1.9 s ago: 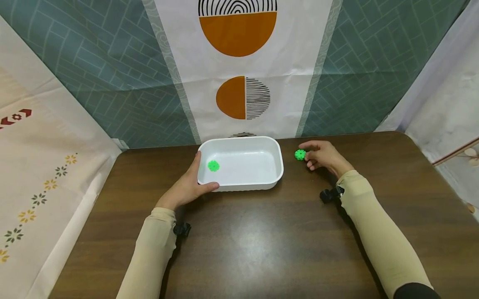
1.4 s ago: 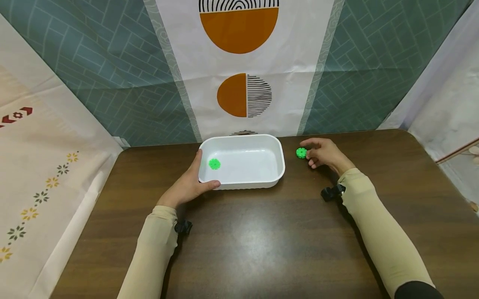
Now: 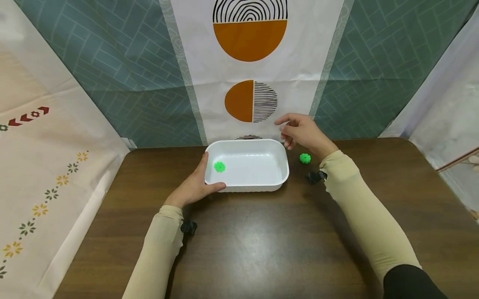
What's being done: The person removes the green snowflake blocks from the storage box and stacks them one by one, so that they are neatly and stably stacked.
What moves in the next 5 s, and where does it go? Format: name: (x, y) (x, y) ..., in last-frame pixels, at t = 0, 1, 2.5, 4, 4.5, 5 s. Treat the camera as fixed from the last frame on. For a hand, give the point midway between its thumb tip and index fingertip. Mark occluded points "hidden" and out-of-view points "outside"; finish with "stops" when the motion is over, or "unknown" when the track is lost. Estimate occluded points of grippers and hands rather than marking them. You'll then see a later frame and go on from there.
green snowflake block: (219, 167) (219, 167) (230, 165) (233, 140) (239, 137) (248, 131)
right hand: (276, 127) (218, 158) (229, 166) (229, 141) (236, 136) (244, 129)

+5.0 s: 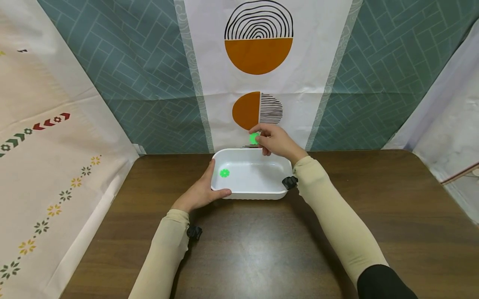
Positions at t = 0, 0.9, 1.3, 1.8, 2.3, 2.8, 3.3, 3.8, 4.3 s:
green snowflake block: (254, 139) (274, 140) (286, 140) (302, 146) (313, 159) (311, 165) stops
right hand: (250, 136) (272, 137) (283, 138) (301, 144) (312, 157) (312, 162) stops

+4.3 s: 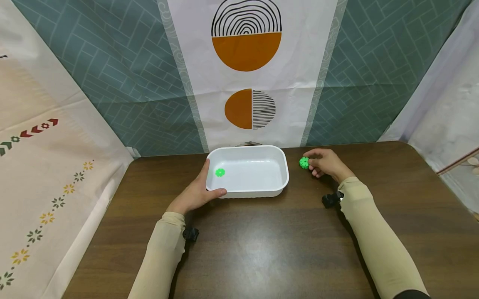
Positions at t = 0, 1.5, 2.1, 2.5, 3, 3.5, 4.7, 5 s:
right hand: (305, 159) (307, 136) (270, 129) (245, 136) (228, 146) (218, 168) (226, 172) (225, 169)

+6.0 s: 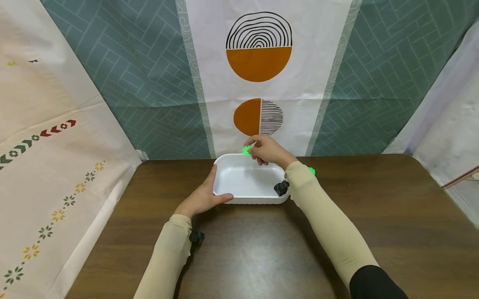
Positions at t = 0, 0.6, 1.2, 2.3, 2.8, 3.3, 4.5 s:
green snowflake block: (247, 151) (261, 152) (283, 155) (311, 163) (311, 168) stops
right hand: (245, 149) (258, 150) (280, 152) (312, 162) (312, 166) stops

